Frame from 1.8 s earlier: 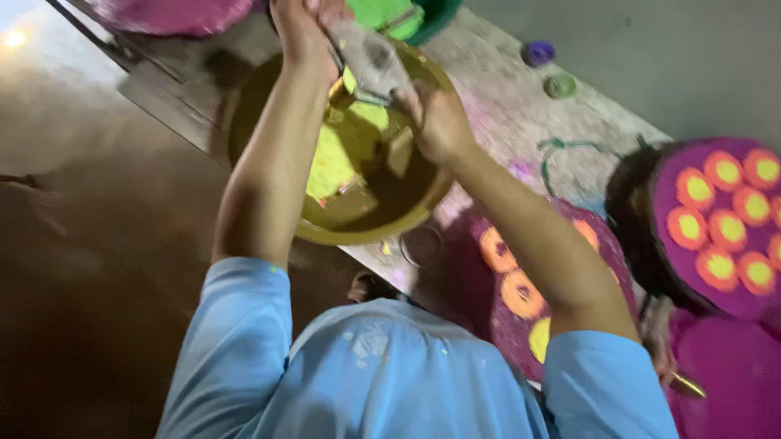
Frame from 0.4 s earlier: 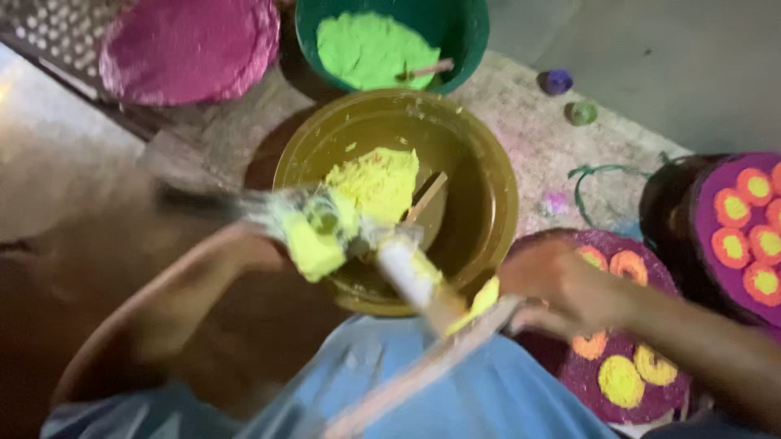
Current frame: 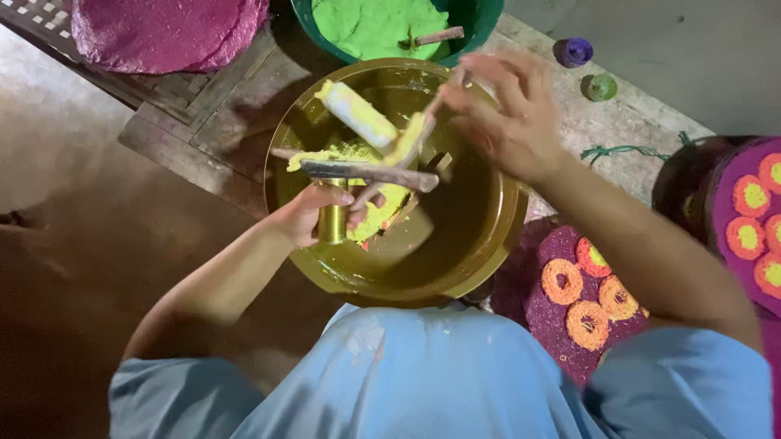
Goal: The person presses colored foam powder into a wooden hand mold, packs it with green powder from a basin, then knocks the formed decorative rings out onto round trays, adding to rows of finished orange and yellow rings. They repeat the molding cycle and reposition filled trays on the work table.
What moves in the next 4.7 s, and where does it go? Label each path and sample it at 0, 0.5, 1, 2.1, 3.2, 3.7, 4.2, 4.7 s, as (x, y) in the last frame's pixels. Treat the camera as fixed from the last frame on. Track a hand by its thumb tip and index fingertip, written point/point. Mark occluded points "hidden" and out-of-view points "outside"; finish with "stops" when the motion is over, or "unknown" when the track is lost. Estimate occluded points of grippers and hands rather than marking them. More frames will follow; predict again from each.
wooden hand press mold with brass barrel: (348, 174) (341, 182) (340, 189) (291, 150) (341, 130) (276, 86) (266, 155) (251, 28)
wooden spatula with orange-stained tip: (422, 184) (437, 180) (443, 126) (442, 168) (396, 145) (383, 183) (405, 186) (405, 186)
wooden spatula with green-stained tip: (436, 38) (436, 38) (436, 38) (436, 38) (436, 38) (436, 38) (436, 38) outside
left hand: (348, 204)/(374, 190) (345, 216)/(332, 171) (344, 224)/(346, 210) (311, 144)/(286, 119) (349, 121)/(319, 103) (307, 117)/(302, 107) (296, 174)/(301, 169) (282, 48)/(292, 40)
right hand: (467, 126)/(465, 103) (465, 202)/(453, 194) (489, 145)/(474, 119) (484, 202)/(468, 178) (415, 176)/(406, 153) (398, 197)/(392, 189) (477, 8)/(492, 6) (438, 15)/(441, 14)

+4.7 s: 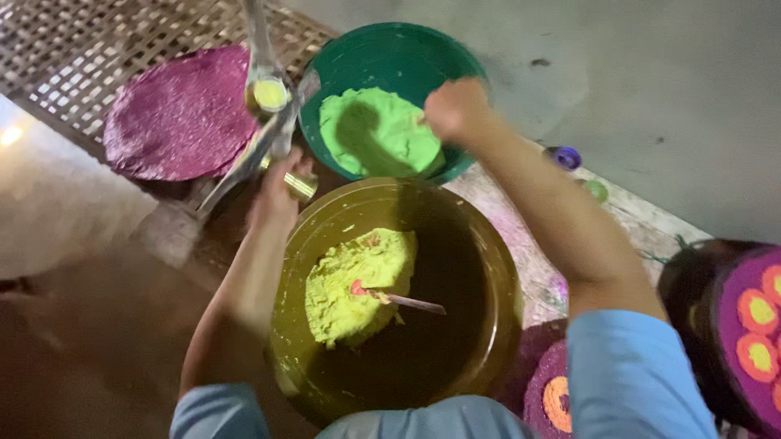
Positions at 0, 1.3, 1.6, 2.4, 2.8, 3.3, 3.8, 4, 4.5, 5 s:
wooden hand press mold with brass barrel: (265, 137) (353, 204) (385, 277) (364, 304) (340, 278) (349, 282) (363, 285) (303, 255) (309, 239) (231, 178)
wooden spatula with green-stained tip: (425, 119) (458, 220) (452, 263) (430, 421) (439, 373) (424, 379) (422, 341) (422, 325) (404, 293) (401, 210)
lump of green dough: hidden (396, 186) (415, 286) (381, 322) (352, 295) (366, 296) (381, 299) (322, 253) (355, 240) (384, 181)
left hand: (292, 153)/(301, 145) (376, 214)/(359, 174) (425, 301)/(423, 262) (382, 303)/(381, 256) (359, 275)/(357, 241) (378, 294)/(366, 242) (385, 301)/(373, 244) (347, 261)/(338, 236) (351, 243)/(334, 217) (277, 191)/(248, 168)
right hand: (436, 125)/(439, 123) (505, 213)/(485, 208) (475, 314)/(465, 303) (481, 369)/(468, 346) (521, 344)/(507, 317) (467, 349)/(452, 325) (429, 335)/(424, 320) (463, 318)/(459, 289) (420, 292)/(403, 266) (427, 231)/(407, 210)

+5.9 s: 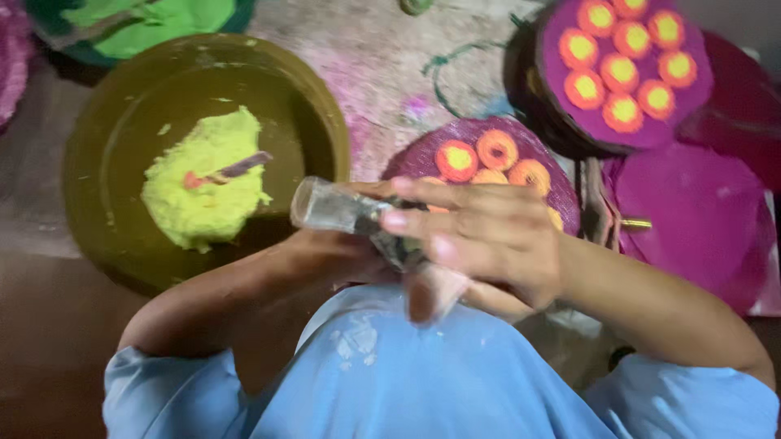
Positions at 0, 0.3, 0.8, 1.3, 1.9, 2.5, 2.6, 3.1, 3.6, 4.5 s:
wooden hand press mold with brass barrel: (388, 232) (479, 194) (523, 231) (504, 214) (476, 176) (477, 163) (496, 163) (517, 179) (542, 132) (559, 164)
left hand: (419, 246)/(422, 216) (464, 199)/(498, 176) (460, 138)/(495, 122) (433, 124)/(446, 134) (386, 85)/(404, 95) (384, 65)/(419, 66) (414, 69)/(440, 60) (455, 94)/(471, 106) (481, 32)/(495, 60) (503, 82)/(513, 91)
right hand: (450, 268)/(436, 227) (562, 236)/(553, 144) (595, 253)/(534, 270) (551, 242)/(534, 276) (522, 203)/(502, 227) (530, 192)/(489, 219) (557, 192)/(508, 221) (560, 204)/(546, 237) (588, 156)/(556, 187) (595, 185)/(585, 218)

